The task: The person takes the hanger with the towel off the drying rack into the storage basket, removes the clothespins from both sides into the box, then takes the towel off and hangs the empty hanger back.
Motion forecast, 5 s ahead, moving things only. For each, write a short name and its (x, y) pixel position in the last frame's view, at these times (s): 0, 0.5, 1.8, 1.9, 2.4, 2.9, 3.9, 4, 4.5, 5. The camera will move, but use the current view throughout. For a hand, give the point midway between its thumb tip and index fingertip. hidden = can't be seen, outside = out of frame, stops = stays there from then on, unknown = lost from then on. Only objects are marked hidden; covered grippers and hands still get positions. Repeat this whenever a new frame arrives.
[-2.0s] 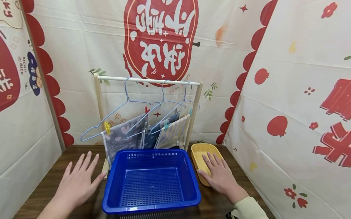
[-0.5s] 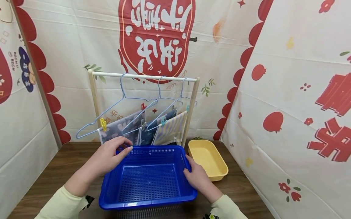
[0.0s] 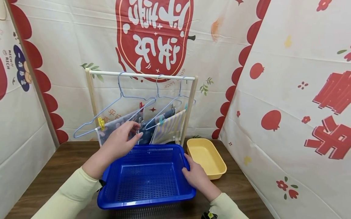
light blue wire hanger: (174, 106) (174, 106) (174, 104) (174, 103) (171, 99) (166, 96) (149, 92) (147, 93) (145, 98) (148, 112)
yellow and lilac striped towel: (169, 129) (169, 129) (170, 129) (170, 128) (168, 127) (164, 126) (150, 131) (148, 131) (149, 137) (147, 147)
teal clothespin: (186, 107) (186, 107) hidden hidden (186, 104) (183, 102) (173, 100) (173, 100) (175, 106) (174, 118)
teal clothespin: (161, 120) (161, 120) (163, 120) (162, 119) (158, 117) (152, 115) (126, 115) (123, 116) (117, 121) (119, 130)
left hand: (147, 131) (160, 119) (164, 114) (164, 113) (159, 110) (152, 108) (123, 106) (120, 106) (113, 112) (116, 124)

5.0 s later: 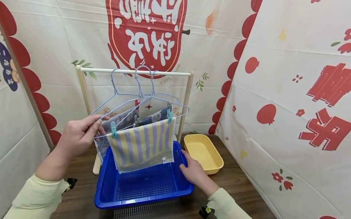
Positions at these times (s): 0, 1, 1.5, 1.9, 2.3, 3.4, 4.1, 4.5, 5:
light blue wire hanger: (143, 109) (148, 133) (150, 140) stops
yellow and lilac striped towel: (143, 145) (142, 163) (144, 167) stops
teal clothespin: (169, 116) (170, 139) (172, 147) stops
teal clothespin: (114, 129) (121, 150) (124, 157) stops
left hand: (111, 123) (119, 145) (122, 151) (122, 154) stops
right hand: (187, 157) (187, 157) (187, 157) (187, 157) (187, 156) (176, 147) (176, 146) (176, 149) (176, 152)

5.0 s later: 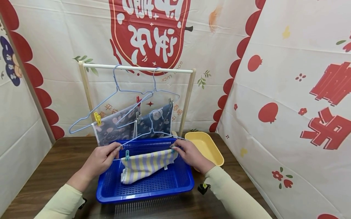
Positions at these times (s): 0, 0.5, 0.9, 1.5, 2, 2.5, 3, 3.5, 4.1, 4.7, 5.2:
teal clothespin: (173, 147) (175, 146) (178, 144) (192, 139) (195, 139) (193, 139) (193, 137) (189, 141) stops
right hand: (178, 149) (180, 145) (184, 141) (194, 138) (198, 140) (199, 140) (198, 141) (197, 143) (197, 144) (197, 143) (195, 134)

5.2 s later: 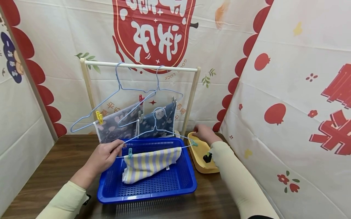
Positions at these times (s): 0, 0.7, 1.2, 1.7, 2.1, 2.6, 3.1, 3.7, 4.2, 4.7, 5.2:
yellow and lilac striped towel: (149, 164) (150, 164) (149, 164) (145, 168) (145, 170) (144, 171) (144, 170) (144, 169) (144, 168) (146, 167) (148, 165)
teal clothespin: (130, 153) (130, 153) (130, 152) (130, 153) (130, 152) (130, 152) (130, 154) (131, 152) (136, 148) (144, 147) (159, 147)
right hand: (199, 134) (191, 130) (169, 143) (142, 151) (135, 151) (134, 155) (136, 156) (136, 153) (139, 150) (146, 151) (161, 149)

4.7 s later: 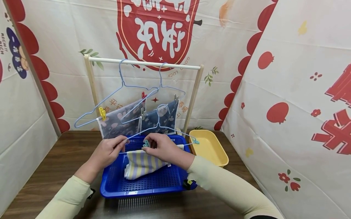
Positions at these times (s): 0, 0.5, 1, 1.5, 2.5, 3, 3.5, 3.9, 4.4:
teal clothespin: (146, 144) (162, 144) (175, 142) (190, 134) (201, 132) (202, 134) (200, 135) (200, 138) (199, 140)
right hand: (149, 147) (163, 146) (178, 143) (193, 136) (205, 134) (206, 136) (207, 136) (208, 140) (209, 142)

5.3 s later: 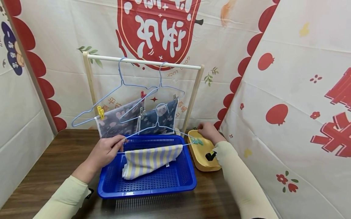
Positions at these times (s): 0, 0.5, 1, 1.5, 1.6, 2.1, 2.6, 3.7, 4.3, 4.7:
light blue wire hanger: (157, 134) (157, 133) (157, 133) (157, 132) (157, 132) (157, 132) (157, 132) (157, 129) (157, 125) (157, 125)
yellow and lilac striped towel: (150, 160) (150, 160) (149, 160) (149, 160) (148, 160) (148, 160) (147, 158) (150, 150) (152, 148) (157, 141)
right hand: (204, 130) (192, 121) (166, 143) (164, 148) (164, 148) (164, 148) (162, 144) (165, 131) (168, 123) (173, 115)

